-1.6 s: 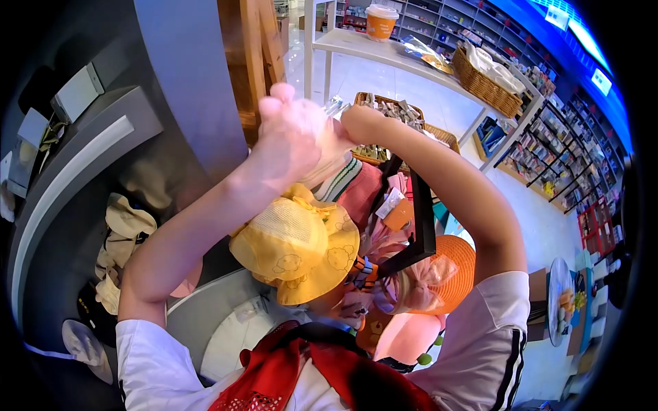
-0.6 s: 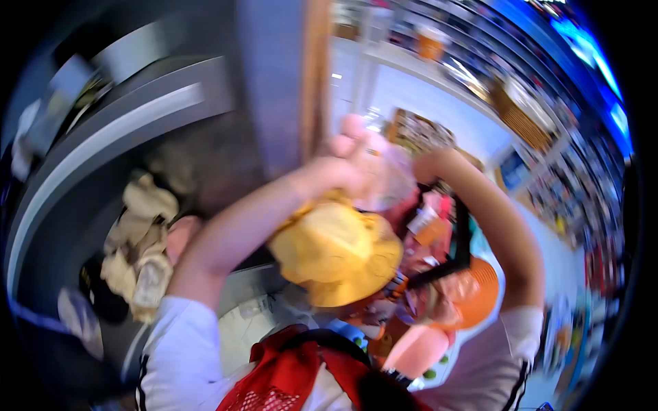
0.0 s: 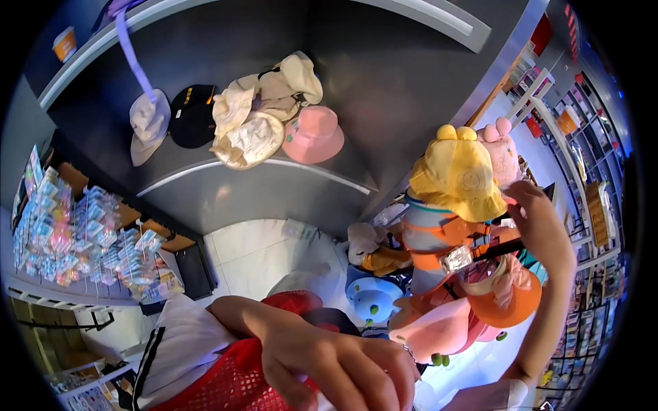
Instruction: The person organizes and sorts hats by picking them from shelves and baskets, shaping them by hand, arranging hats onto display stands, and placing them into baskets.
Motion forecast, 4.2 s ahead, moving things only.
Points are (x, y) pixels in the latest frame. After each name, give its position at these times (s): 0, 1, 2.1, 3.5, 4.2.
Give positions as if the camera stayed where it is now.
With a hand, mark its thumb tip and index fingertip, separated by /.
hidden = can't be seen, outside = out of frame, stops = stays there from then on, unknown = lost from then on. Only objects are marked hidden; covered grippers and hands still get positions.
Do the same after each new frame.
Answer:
cream bucket hat with pom-pom ears: (234, 106) (227, 109) (221, 239) (299, 275) (371, 393)
left hand: outside (82, 211)/(92, 217) (203, 232)/(211, 207) (285, 232)/(299, 243) (386, 382)/(386, 382)
right hand: (513, 208)/(510, 197) (247, 105)/(258, 102) (249, 250)/(228, 227) (323, 305)/(317, 299) (361, 405)/(365, 400)

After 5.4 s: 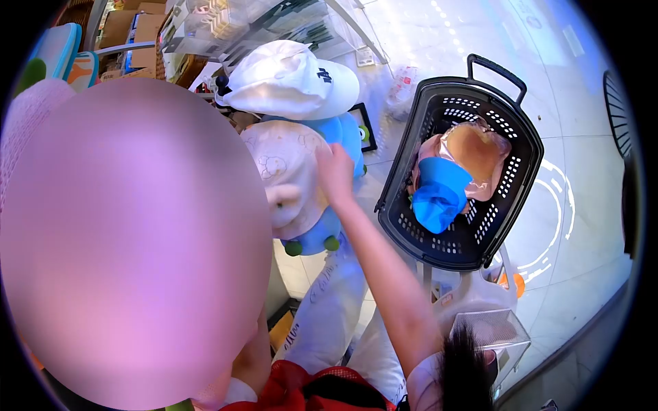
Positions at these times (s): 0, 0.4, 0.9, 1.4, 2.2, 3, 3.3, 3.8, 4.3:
white patterned hat with beige bow: (164, 296) (164, 296) (164, 296) (164, 296) (164, 296) (164, 296) (165, 307) (165, 314) (164, 303)
left hand: (243, 223)/(252, 212) (240, 222)/(249, 211) (239, 216)/(248, 205) (248, 219)/(252, 210) (262, 300)/(259, 290) (215, 371)/(212, 368) (197, 358)/(199, 350) (164, 345)/(160, 336) (184, 349)/(188, 349)
right hand: (321, 150)/(325, 153) (314, 204)/(316, 207) (327, 184)/(331, 176) (333, 212)/(334, 196) (289, 303)/(290, 293) (173, 308)/(175, 306) (162, 320)/(163, 317) (160, 334)/(164, 329) (159, 315)/(162, 311)

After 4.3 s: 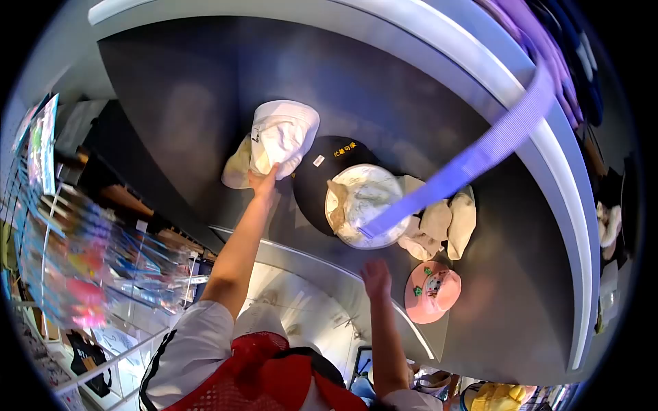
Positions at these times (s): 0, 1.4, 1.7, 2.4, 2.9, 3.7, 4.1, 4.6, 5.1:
white baseball cap: (276, 141) (290, 187) stops
left hand: (270, 170)/(263, 170) (326, 363)/(340, 362) outside outside outside outside outside outside outside
right hand: (382, 263)/(377, 257) outside outside outside outside outside outside outside outside

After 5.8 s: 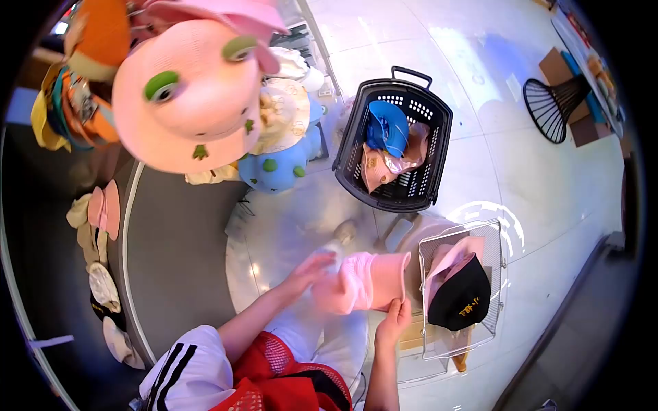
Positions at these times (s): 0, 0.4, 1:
pink bucket hat with cartoon face: (362, 283) (284, 343) (213, 283)
left hand: (328, 278)/(335, 257) (276, 323)/(315, 295) (199, 301)/(228, 294)
right hand: (395, 298)/(391, 292) (313, 331)/(309, 328) (203, 278)/(210, 275)

